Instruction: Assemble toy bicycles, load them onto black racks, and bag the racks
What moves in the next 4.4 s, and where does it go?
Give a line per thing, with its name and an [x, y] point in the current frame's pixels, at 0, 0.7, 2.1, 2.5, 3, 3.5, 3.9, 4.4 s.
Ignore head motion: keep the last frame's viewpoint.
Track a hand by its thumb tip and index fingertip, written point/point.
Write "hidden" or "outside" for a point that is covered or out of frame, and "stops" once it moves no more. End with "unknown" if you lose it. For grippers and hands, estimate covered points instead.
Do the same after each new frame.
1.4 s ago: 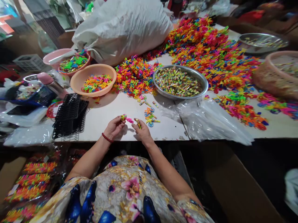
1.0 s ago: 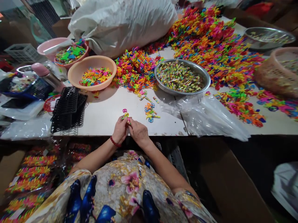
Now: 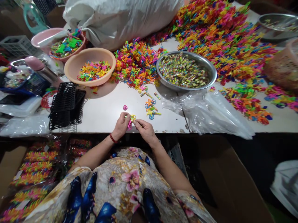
pink and yellow toy bicycle: [131, 121] [132, 121] [133, 118] [133, 118] [124, 110] [124, 114] [124, 115] [124, 117]
small yellow-green candy tube: [149, 95] [149, 95] hidden [141, 92] [137, 101] [131, 114] stops
right hand: [134, 122]/[131, 122] [133, 122]/[132, 126] [140, 91]/[142, 89] [141, 93]/[143, 91] [125, 112]/[125, 109] [128, 114]/[128, 116] [127, 115]/[126, 115] [127, 116]/[126, 116]

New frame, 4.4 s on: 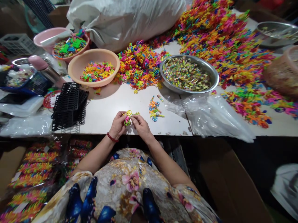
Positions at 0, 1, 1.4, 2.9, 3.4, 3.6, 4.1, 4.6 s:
pink and yellow toy bicycle: [128, 118] [136, 117] [137, 118] [145, 120] stops
small yellow-green candy tube: [136, 115] [134, 124] [144, 121] hidden hidden hidden hidden hidden
green and orange toy bicycle: hidden hidden hidden [118, 97] [111, 108] [112, 110] [105, 111] [110, 113]
left hand: [129, 114]/[126, 114] [128, 115]/[126, 118] [132, 113]/[132, 113] [117, 95]/[118, 96] [112, 112]/[111, 107] [112, 114]/[111, 109] [107, 114]/[106, 108] [109, 111]/[107, 107]
right hand: [132, 118]/[130, 118] [130, 124]/[128, 123] [140, 120]/[138, 120] [155, 97]/[155, 100] unknown

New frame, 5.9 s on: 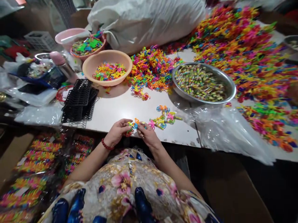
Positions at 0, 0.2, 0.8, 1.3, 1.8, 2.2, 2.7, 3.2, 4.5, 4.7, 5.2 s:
green and orange toy bicycle: [134, 126] [134, 128] [134, 130] [137, 131] [139, 132] [137, 132] [133, 134] [137, 131] [137, 130] [138, 128] [137, 130]
small yellow-green candy tube: [144, 126] [144, 127] [145, 128] [147, 131] [150, 132] [148, 131] [144, 133] [142, 130] [141, 134] [144, 133] [144, 134]
left hand: [133, 127]/[132, 122] [134, 128]/[132, 124] [135, 131]/[134, 125] [137, 132]/[137, 127] [139, 134]/[137, 129] [138, 131]/[135, 129] [135, 130]/[133, 132] [136, 130]/[136, 128] [134, 130]/[136, 128] [135, 133]/[138, 130] [136, 132]/[137, 124]
right hand: [138, 125]/[138, 125] [138, 126]/[139, 128] [138, 131]/[137, 126] [139, 133]/[138, 129] [141, 132]/[140, 126] [143, 130]/[139, 127] [137, 134]/[137, 134] [138, 129]/[138, 136] [136, 132]/[138, 135] [139, 132]/[138, 129] [138, 133]/[135, 129]

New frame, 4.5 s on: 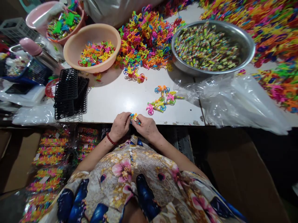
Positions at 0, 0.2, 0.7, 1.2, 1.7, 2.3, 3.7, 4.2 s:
green and orange toy bicycle: [134, 117] [135, 114] [133, 117] [131, 120] [133, 123] stops
small yellow-green candy tube: [138, 121] [141, 119] [142, 120] [141, 122] [140, 121] [145, 117] stops
left hand: [130, 118]/[132, 115] [131, 120]/[134, 117] [131, 119]/[132, 111] [132, 121]/[132, 114] [132, 124]/[132, 121] [132, 121]/[131, 119] [133, 118]/[131, 118] [135, 119]/[133, 120]
right hand: [132, 119]/[136, 121] [136, 118]/[135, 115] [135, 120]/[132, 116] [133, 123]/[132, 121] [136, 125]/[136, 126] [138, 119]/[138, 120] [137, 118]/[138, 116] [138, 117]/[139, 119]

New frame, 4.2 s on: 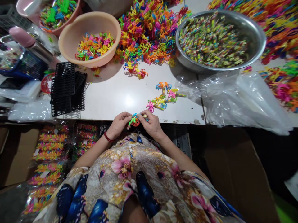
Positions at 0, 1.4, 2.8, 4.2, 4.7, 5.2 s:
green and orange toy bicycle: [134, 120] [121, 101] hidden hidden hidden hidden
pink toy bicycle with light blue wheels: hidden hidden [127, 65] [121, 84] [113, 86] [122, 92]
yellow toy bicycle with dark blue wheels: hidden hidden [132, 61] [125, 81] [107, 76] [114, 83]
left hand: [135, 117]/[133, 118] [121, 111]/[122, 105] [127, 70]/[127, 70] [118, 79]/[116, 75] [115, 84]/[111, 81] [120, 96]/[119, 88]

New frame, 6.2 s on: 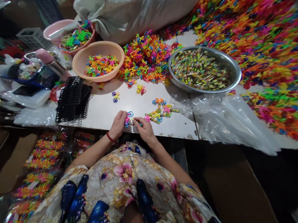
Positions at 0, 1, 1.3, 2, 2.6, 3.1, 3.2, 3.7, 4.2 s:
small yellow-green candy tube: [137, 123] [137, 127] [148, 120] hidden hidden hidden hidden hidden hidden
pink toy bicycle with light blue wheels: [128, 120] [132, 121] [142, 116] [147, 113] stops
yellow toy bicycle with dark blue wheels: [115, 97] [115, 97] [115, 97] [124, 110] [130, 118] [131, 118] [130, 119] [131, 120] [136, 118]
small yellow-green candy tube: hidden hidden hidden [141, 116] [137, 119] [135, 122] [135, 122] [134, 123] [141, 121]
left hand: [128, 111]/[127, 116] [131, 115]/[130, 120] [125, 103]/[124, 106] [122, 107]/[122, 107] [128, 109]/[127, 115] [128, 111]/[128, 116] [128, 112]/[128, 116] [130, 113]/[128, 119] [135, 104]/[134, 108]
right hand: [133, 121]/[132, 121] [132, 125]/[130, 126] [143, 119]/[143, 118] [139, 115]/[136, 118] [133, 118]/[133, 117] [135, 117]/[133, 119] [135, 117]/[134, 120] [131, 122]/[130, 125] [137, 120]/[136, 121]

